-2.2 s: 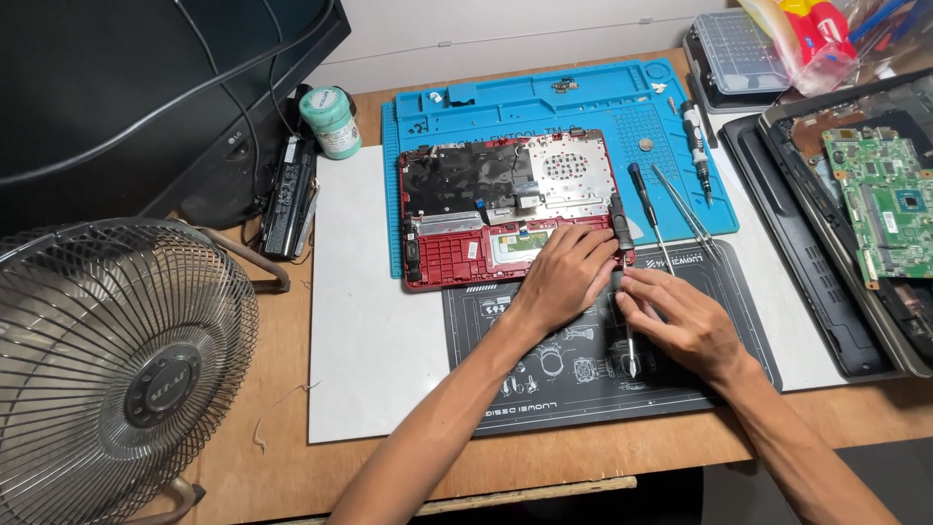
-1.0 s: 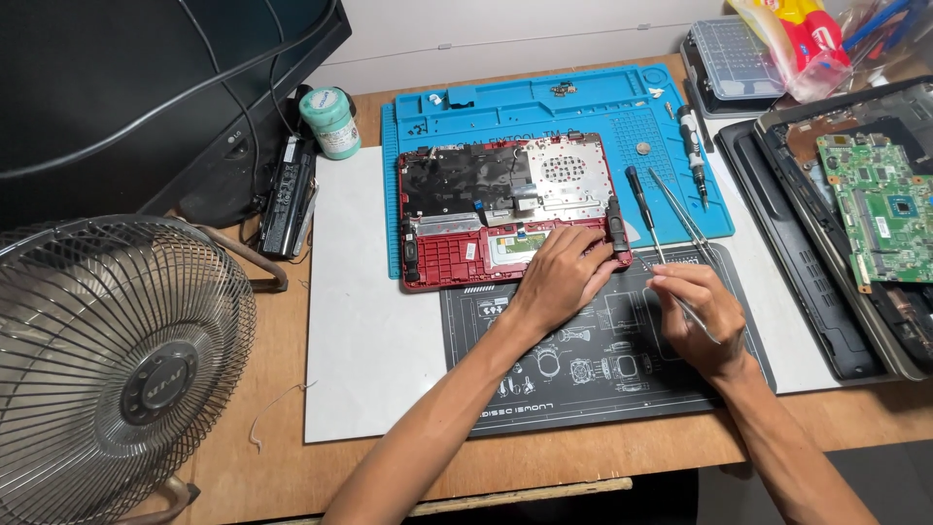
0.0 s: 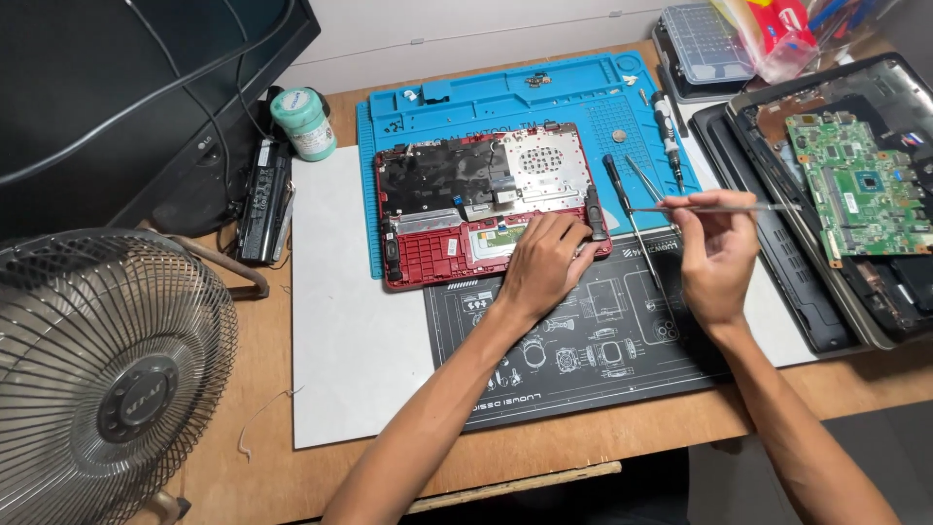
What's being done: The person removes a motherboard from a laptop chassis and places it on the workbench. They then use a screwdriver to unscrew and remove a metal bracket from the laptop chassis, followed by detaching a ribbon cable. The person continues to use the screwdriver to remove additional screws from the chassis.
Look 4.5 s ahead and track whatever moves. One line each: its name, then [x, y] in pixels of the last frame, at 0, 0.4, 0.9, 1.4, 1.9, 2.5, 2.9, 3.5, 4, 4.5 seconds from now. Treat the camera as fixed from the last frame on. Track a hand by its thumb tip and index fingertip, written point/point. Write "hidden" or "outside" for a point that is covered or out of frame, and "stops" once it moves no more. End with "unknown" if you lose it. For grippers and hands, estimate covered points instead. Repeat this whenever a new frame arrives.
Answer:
thin metal pry tool: [714, 209] [676, 163] [662, 175] [657, 181] [687, 166] [676, 167] [673, 179] [676, 186] [531, 240] [425, 258]
left hand: [597, 244]/[588, 237] [597, 245]/[588, 238] [599, 247]/[589, 239] [601, 245]/[587, 238] [602, 245]/[588, 239] [601, 246]/[592, 234] [573, 252]/[573, 237] [372, 236]/[379, 225] [350, 240]/[376, 229] [360, 245]/[386, 233]
right hand: [679, 204]/[688, 201] [654, 168]/[661, 161] [641, 178]/[649, 173] [642, 178]/[651, 175] [676, 160]/[684, 157] [668, 177]/[662, 171] [662, 184]/[662, 175] [644, 191]/[651, 187] [498, 246]/[504, 240] [408, 272]/[405, 266]

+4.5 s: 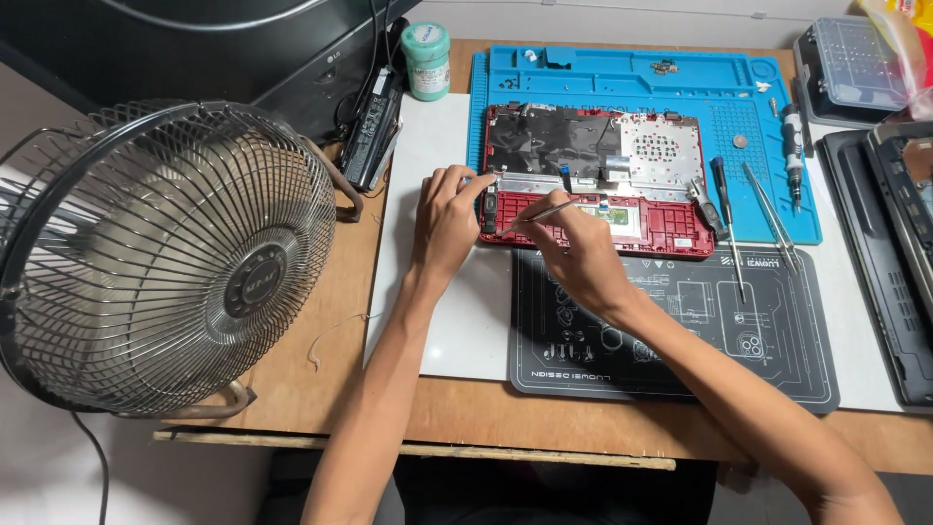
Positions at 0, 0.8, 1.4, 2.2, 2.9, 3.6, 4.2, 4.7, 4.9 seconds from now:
thin metal pry tool: [542, 214] [487, 293] [500, 288] [501, 280] [501, 282] [503, 291] [513, 311] [543, 289] [545, 302]
left hand: [463, 191]/[491, 185] [468, 189]/[498, 178] [479, 183]/[495, 172] [496, 196]/[501, 172] [498, 201]/[500, 163] [498, 198]/[497, 164] [498, 193]/[504, 152] [510, 198]/[527, 180] [519, 204]/[526, 188]
right hand: [521, 225]/[521, 217] [498, 289]/[475, 293] [497, 294]/[488, 292] [493, 286]/[488, 284] [501, 276]/[491, 285] [497, 285]/[488, 293] [493, 295]/[486, 299] [533, 296]/[526, 279] [544, 305]/[554, 302]

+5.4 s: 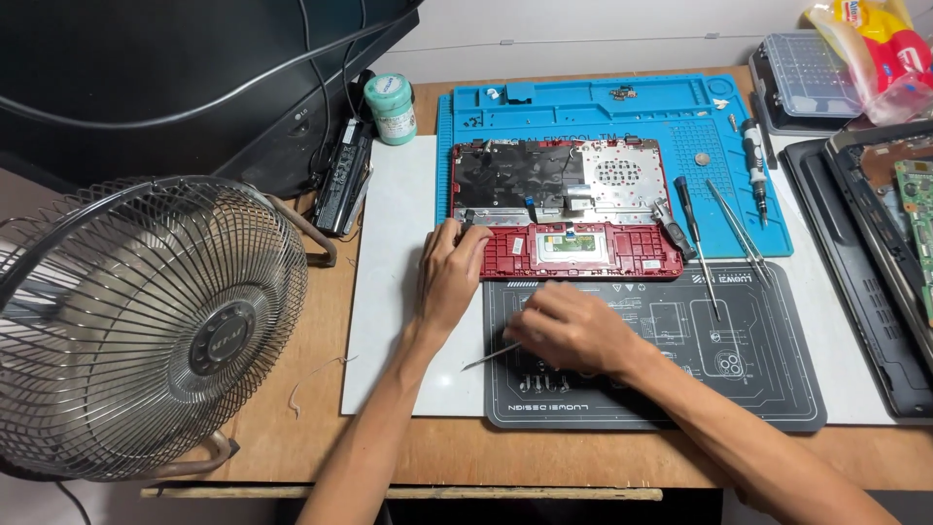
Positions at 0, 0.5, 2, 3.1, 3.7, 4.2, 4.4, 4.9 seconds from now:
left hand: [482, 242]/[488, 238] [497, 246]/[504, 243] [500, 244]/[510, 236] [503, 243]/[508, 235] [500, 243]/[504, 240] stops
right hand: [514, 328]/[521, 328] [530, 251]/[524, 245] [536, 236]/[530, 233] [531, 251]/[529, 249] [524, 282]/[519, 283] [593, 245]/[589, 236] [583, 248]/[583, 239] [576, 244]/[581, 238]

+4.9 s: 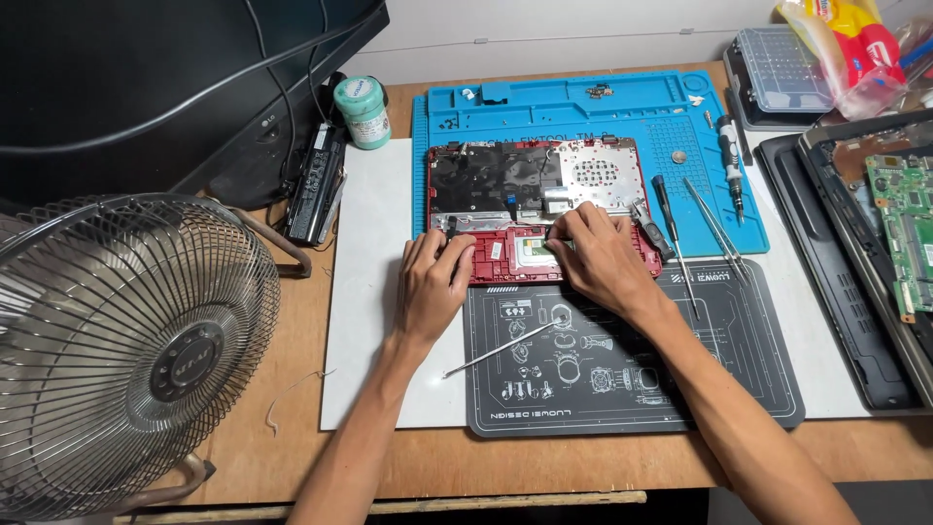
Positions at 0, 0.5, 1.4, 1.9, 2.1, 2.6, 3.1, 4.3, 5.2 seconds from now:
right hand: [555, 246]/[559, 240] [556, 248]/[560, 237] [554, 248]/[560, 240] [552, 249]/[559, 238] [552, 248]/[558, 239] [553, 238]/[560, 226] [549, 236]/[549, 223] [551, 230]/[551, 220] [556, 232]/[559, 222]

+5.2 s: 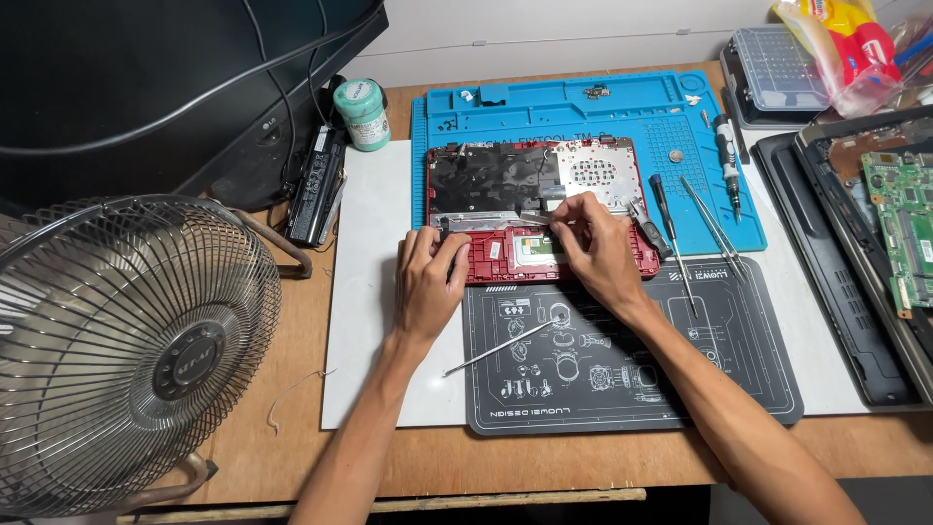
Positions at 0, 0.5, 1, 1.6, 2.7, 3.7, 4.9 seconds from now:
ribbon cable with blue ends: [534, 220] [533, 224] [537, 220] [530, 224] [548, 221] [518, 278] [531, 292]
small black laptop speaker: [443, 235] [442, 236] [443, 236] [444, 239] [444, 238] hidden [445, 261]
left hand: [464, 247]/[467, 246] [464, 247]/[467, 247] [464, 247]/[467, 247] [465, 248]/[470, 249] [464, 249]/[469, 249] [505, 276]/[503, 256] [508, 288]/[519, 277]
right hand: [554, 231]/[557, 222] [554, 228]/[560, 218] [556, 227]/[568, 219] [548, 235]/[561, 218] [560, 223]/[585, 214] [543, 268]/[534, 266] [545, 282]/[546, 299]

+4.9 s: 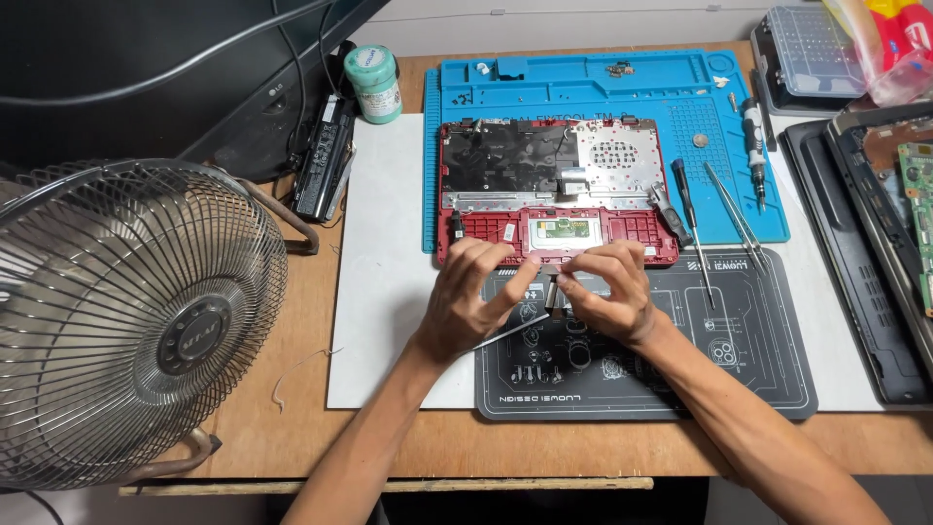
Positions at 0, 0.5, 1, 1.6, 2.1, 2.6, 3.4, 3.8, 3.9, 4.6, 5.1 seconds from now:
ribbon cable with blue ends: [548, 279] [454, 235] [379, 199] [383, 209] stops
small black laptop speaker: [456, 233] [456, 233] [456, 233] [456, 233] [451, 245] hidden hidden [486, 248] stops
left hand: [524, 273]/[537, 262] [472, 227]/[477, 222] [384, 216]/[380, 231] [391, 215]/[381, 214] [459, 222]/[449, 214] [491, 236]/[483, 222] [502, 242]/[505, 241] [514, 249]/[513, 245] stops
right hand: [562, 269]/[562, 286] [561, 256]/[570, 251] [568, 245]/[568, 246] [580, 236]/[577, 235] [613, 211]/[608, 208] [629, 200]/[623, 195] [577, 222]/[573, 208] [567, 218]/[565, 215] [569, 218]/[566, 216] [599, 209]/[593, 203] [605, 205]/[596, 201]

